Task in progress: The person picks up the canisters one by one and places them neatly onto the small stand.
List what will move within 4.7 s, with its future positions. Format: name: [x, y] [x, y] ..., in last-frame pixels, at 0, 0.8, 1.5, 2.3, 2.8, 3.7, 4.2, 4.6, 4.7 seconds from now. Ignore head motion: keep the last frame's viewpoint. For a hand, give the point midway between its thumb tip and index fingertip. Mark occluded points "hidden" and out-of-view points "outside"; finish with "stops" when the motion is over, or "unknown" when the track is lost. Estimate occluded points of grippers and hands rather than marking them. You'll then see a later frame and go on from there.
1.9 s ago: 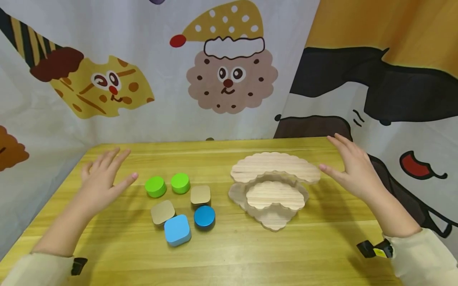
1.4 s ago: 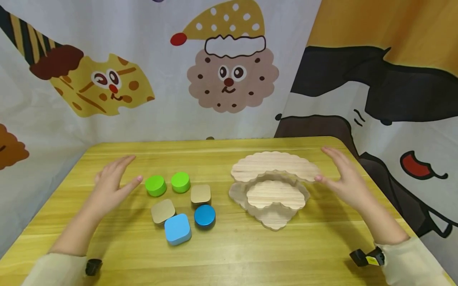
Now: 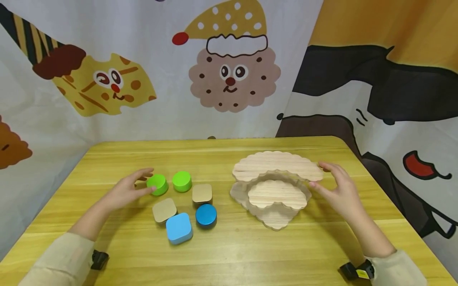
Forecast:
green round canister: [157, 184] [157, 185] [155, 185] [151, 180] [157, 173] [200, 182] [226, 182] [243, 179] [245, 179]
left hand: [154, 178] [157, 183] [154, 183] [152, 178] [157, 172] [202, 182] [229, 183] [246, 180] [248, 179]

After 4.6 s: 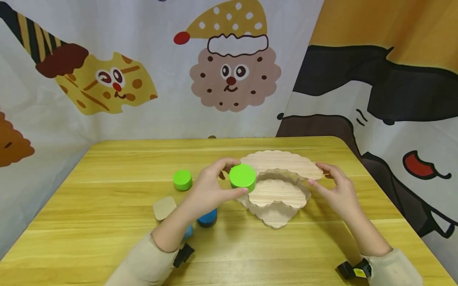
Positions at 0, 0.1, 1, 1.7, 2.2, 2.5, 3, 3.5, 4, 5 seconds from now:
green round canister: [243, 177] [245, 177] [270, 169] [288, 162] [301, 159] [303, 158] [309, 160] [312, 160] [313, 163] [313, 164]
left hand: [246, 178] [248, 177] [273, 168] [292, 161] [306, 157] [306, 156] [312, 157] [316, 159] [317, 161] [311, 154]

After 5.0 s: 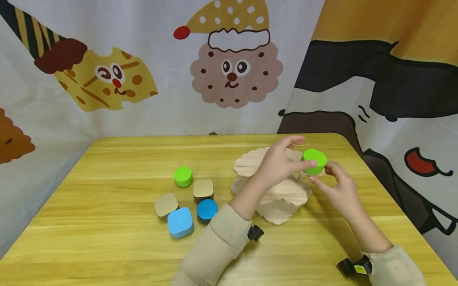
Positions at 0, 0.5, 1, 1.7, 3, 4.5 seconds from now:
left hand: [313, 151] [304, 163] [283, 182] [234, 195] [165, 193] [166, 205]

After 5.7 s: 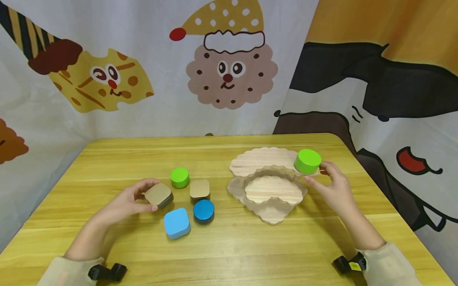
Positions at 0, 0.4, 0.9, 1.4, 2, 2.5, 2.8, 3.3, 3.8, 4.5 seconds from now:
gold square canister: [159, 196] [159, 189] [167, 188] [183, 192] [212, 191] [229, 182] [238, 176] [259, 166] [272, 154] [281, 148]
left hand: [159, 195] [159, 187] [168, 186] [184, 190] [214, 189] [233, 182] [242, 175] [262, 165] [276, 151] [284, 146]

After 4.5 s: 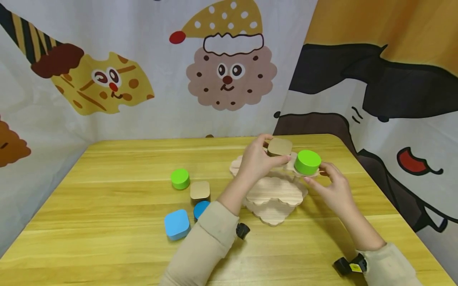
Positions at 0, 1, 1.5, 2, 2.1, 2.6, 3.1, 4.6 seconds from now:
left hand: [284, 147] [288, 148] [287, 148] [283, 147] [283, 148] [275, 163] [248, 181] [182, 213]

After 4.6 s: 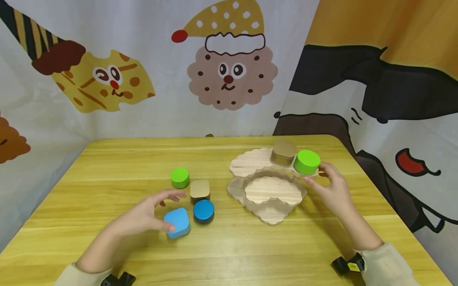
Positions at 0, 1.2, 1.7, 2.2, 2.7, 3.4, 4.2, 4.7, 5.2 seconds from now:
light blue square canister: [177, 223] [177, 223] [177, 223] [177, 217] [182, 215] [200, 202] [217, 182] [232, 164] [247, 155]
left hand: [182, 211] [180, 223] [179, 222] [180, 217] [185, 215] [204, 202] [222, 180] [237, 163] [251, 153]

